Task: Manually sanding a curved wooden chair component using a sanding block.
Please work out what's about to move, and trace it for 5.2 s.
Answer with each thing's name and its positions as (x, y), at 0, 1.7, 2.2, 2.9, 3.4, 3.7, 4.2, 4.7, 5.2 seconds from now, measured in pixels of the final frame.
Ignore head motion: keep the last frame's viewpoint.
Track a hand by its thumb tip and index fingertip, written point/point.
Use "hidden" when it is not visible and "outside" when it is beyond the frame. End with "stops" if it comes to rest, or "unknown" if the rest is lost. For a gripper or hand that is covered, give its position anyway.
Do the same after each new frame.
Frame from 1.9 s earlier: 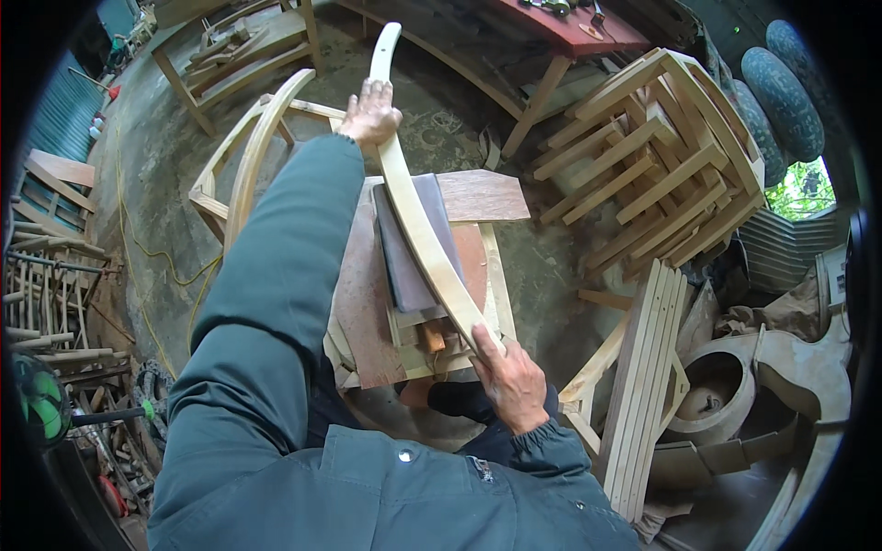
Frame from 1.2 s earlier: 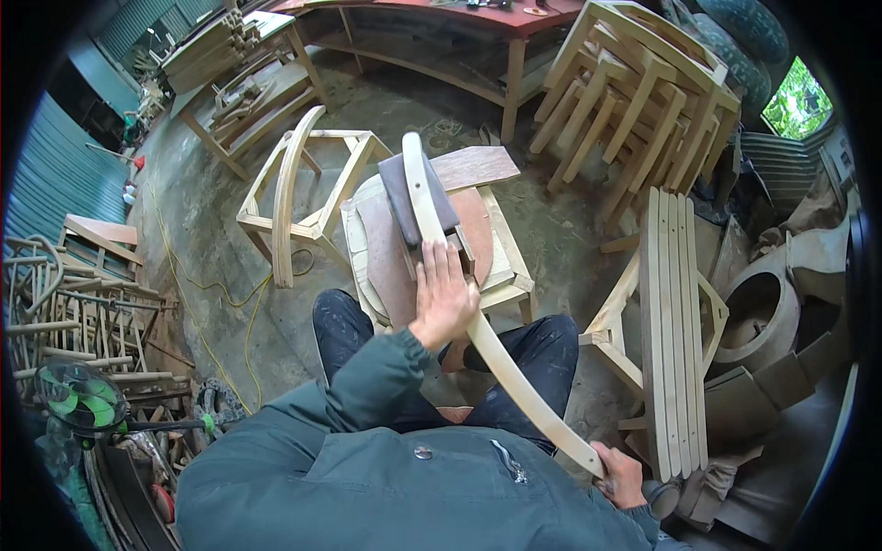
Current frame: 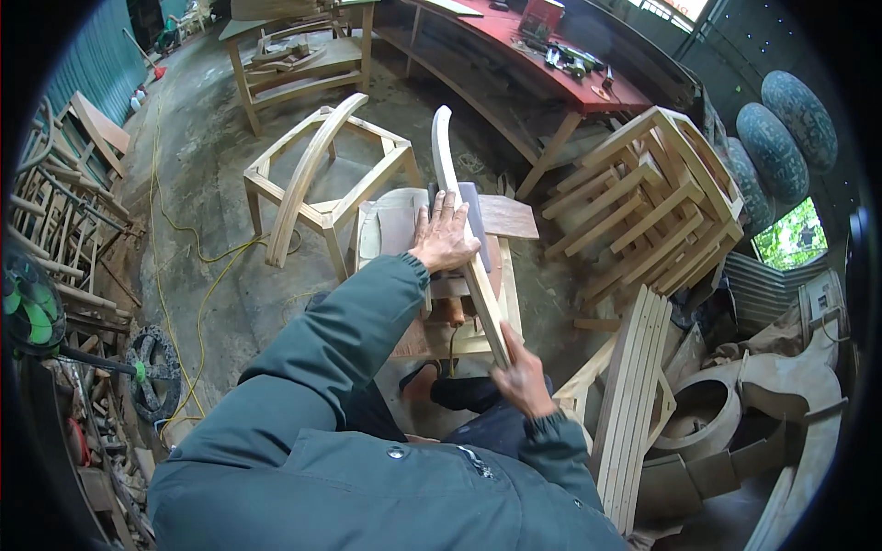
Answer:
curved wooden rail: (467, 251) (529, 352) (511, 397) (530, 415) (502, 404) (575, 385) (667, 435) (665, 417) (662, 411)
left hand: (472, 239)/(460, 202) (498, 300)/(508, 298) (425, 248)/(451, 262) (468, 265)/(467, 279) (518, 292)/(515, 308) (569, 386)/(567, 374) (488, 368)/(488, 360) (489, 373)/(487, 366) (449, 356)/(445, 346)
right hand: (501, 370)/(506, 321) (537, 529)/(535, 519) (629, 502)/(633, 498) (616, 499)/(623, 498) (542, 470)/(561, 453) (549, 460)/(569, 446) (621, 453)/(633, 453) (629, 441)/(642, 437) (630, 444)/(641, 436)

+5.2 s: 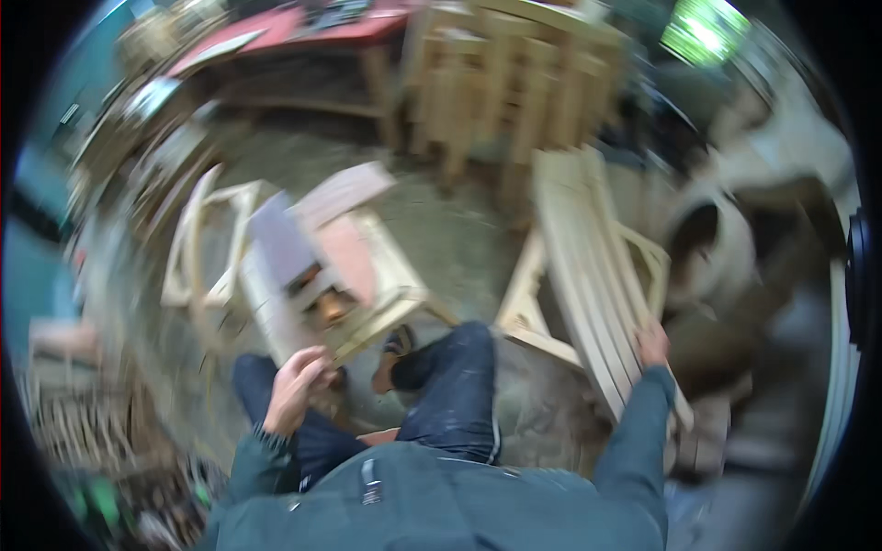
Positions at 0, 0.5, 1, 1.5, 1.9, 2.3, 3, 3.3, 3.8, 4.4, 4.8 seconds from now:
curved wooden rail: (623, 282) (585, 262) stops
curved wooden rail: (190, 255) (190, 255) (194, 278) (208, 263) (161, 259) (140, 237) (374, 272) (365, 285) (366, 297) (329, 234) (323, 210)
left hand: (314, 364)/(317, 354) (253, 348)/(255, 341) (224, 354)/(203, 355) (205, 320)/(215, 333) (189, 337)/(200, 344) (140, 275)/(138, 273) (333, 270)/(295, 249) (313, 247)/(264, 231) (295, 244)/(273, 223) (264, 188)/(255, 179) (258, 170)/(250, 162)
right hand: (629, 326)/(639, 309) (640, 320)/(654, 306) (565, 348)/(569, 324) (530, 325)/(519, 309) (481, 334)/(473, 322) (333, 400)/(322, 353) (494, 430)/(502, 399) (480, 457)/(489, 431) (487, 469)/(499, 439) (369, 345)/(362, 302) (324, 295)/(311, 251)

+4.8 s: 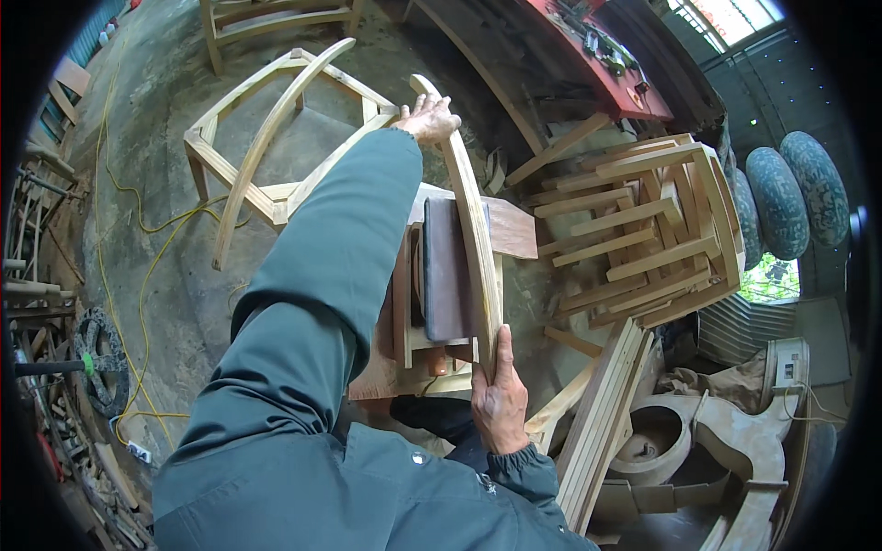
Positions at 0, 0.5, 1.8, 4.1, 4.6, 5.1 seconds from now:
curved wooden rail: (475, 227) (492, 324) (487, 305) (540, 440) (540, 398) (521, 352)
left hand: (452, 122)/(441, 99) (477, 199)/(462, 162) (474, 181)/(455, 148) (528, 332)/(505, 267) (515, 267)/(492, 215) (479, 209)/(460, 172)
right hand: (479, 369)/(509, 327) (490, 478)/(523, 450) (485, 463)/(521, 429) unknown

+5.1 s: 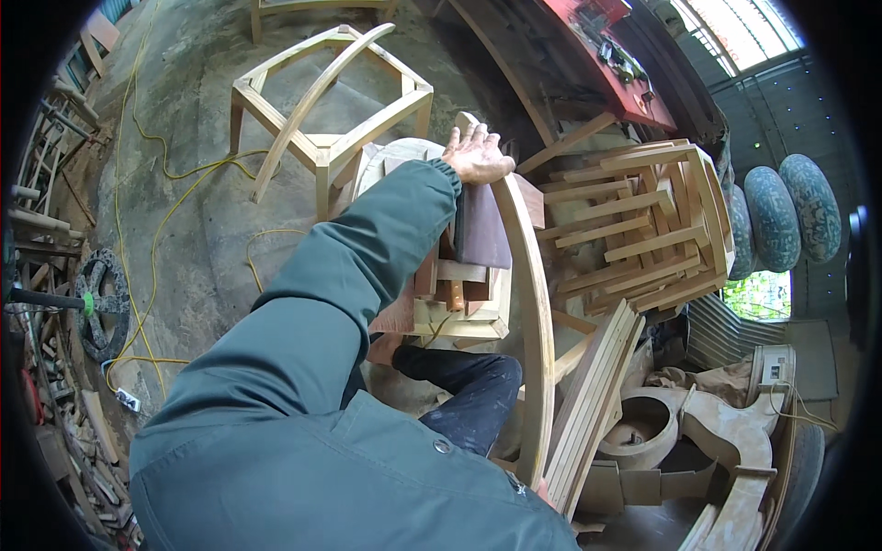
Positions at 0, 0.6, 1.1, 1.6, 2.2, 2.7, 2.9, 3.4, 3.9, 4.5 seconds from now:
curved wooden rail: (533, 289) (545, 318) (529, 262) (519, 227) (514, 206) (501, 211) (510, 237) (501, 240) (494, 193) (489, 126)
curved wooden rail: (305, 106) (305, 106) (305, 106) (305, 106) (305, 106) (305, 106) (305, 106) (305, 106) (305, 106) (316, 90)
left hand: (506, 163)/(491, 137) (536, 205)/(516, 166) (499, 144)/(482, 122) (477, 120)/(476, 119) (470, 107)/(463, 102) (492, 128)/(467, 103) (501, 143)/(483, 114) (504, 182)/(491, 142) (497, 129)/(481, 100) (357, 140)/(337, 114)
right hand: (505, 494)/(538, 470) (506, 502)/(541, 479) (518, 469)/(558, 439) (530, 411)/(560, 365) (529, 329)/(550, 279) (495, 358)/(524, 309) (493, 404)/(525, 366) (481, 394)/(510, 361) (484, 317)/(510, 281) (493, 218)/(511, 186)

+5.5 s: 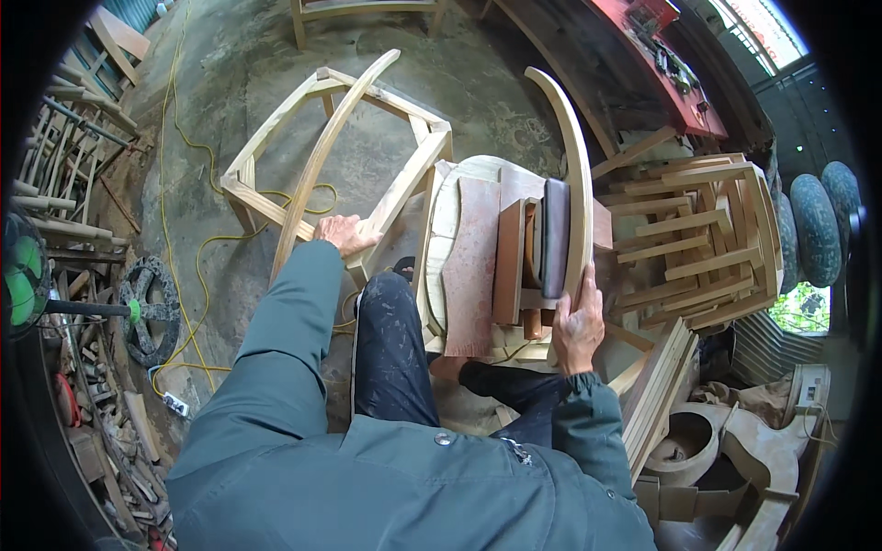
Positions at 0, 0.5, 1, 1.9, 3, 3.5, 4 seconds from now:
curved wooden rail: (579, 172) (577, 162) (564, 121) (594, 214) (593, 166) (581, 229) (571, 260)
wooden stool frame: (338, 165) (356, 174) stops
left hand: (379, 239)/(354, 229) (400, 212)/(391, 198) (448, 238)/(448, 229) (591, 231)/(586, 181) (606, 110)/(598, 77) (586, 206)/(580, 155) (577, 257)/(576, 205)
right hand: (569, 297)/(594, 262) (571, 256)/(595, 225) (574, 173)/(584, 149) (554, 322)/(575, 297) (568, 279)/(587, 252) (536, 362)/(562, 343) (521, 401)/(547, 385)

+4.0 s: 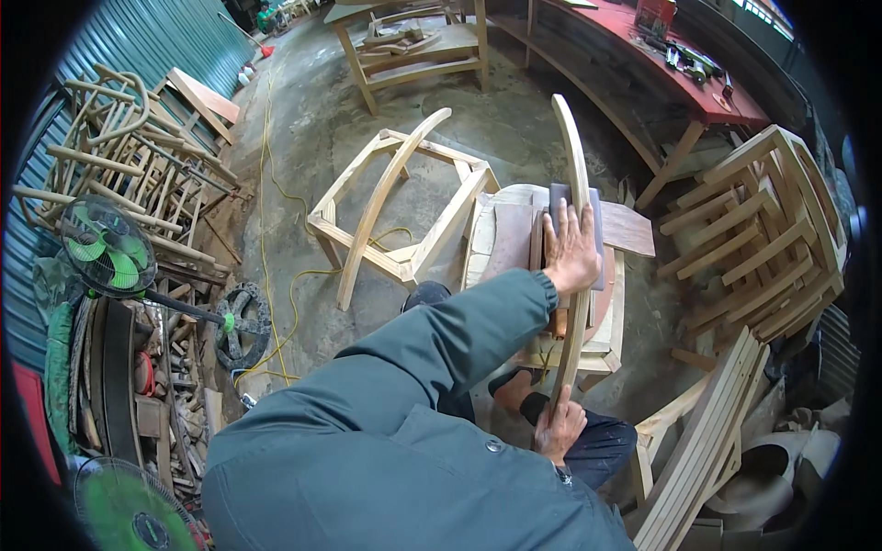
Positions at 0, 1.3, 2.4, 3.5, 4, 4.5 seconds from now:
curved wooden rail: (583, 255) (591, 253) (597, 247) (599, 231) (585, 171) (574, 160)
left hand: (593, 254)/(581, 203) (598, 242)/(590, 190) (605, 233)/(599, 185) (595, 184)/(578, 163) (584, 151)/(578, 137) (588, 160)/(575, 131)
right hand: (550, 406)/(571, 385) (553, 394)/(574, 375) (561, 389)/(586, 370) (597, 333)/(614, 290) (586, 210)/(591, 183) (580, 214)/(588, 187)

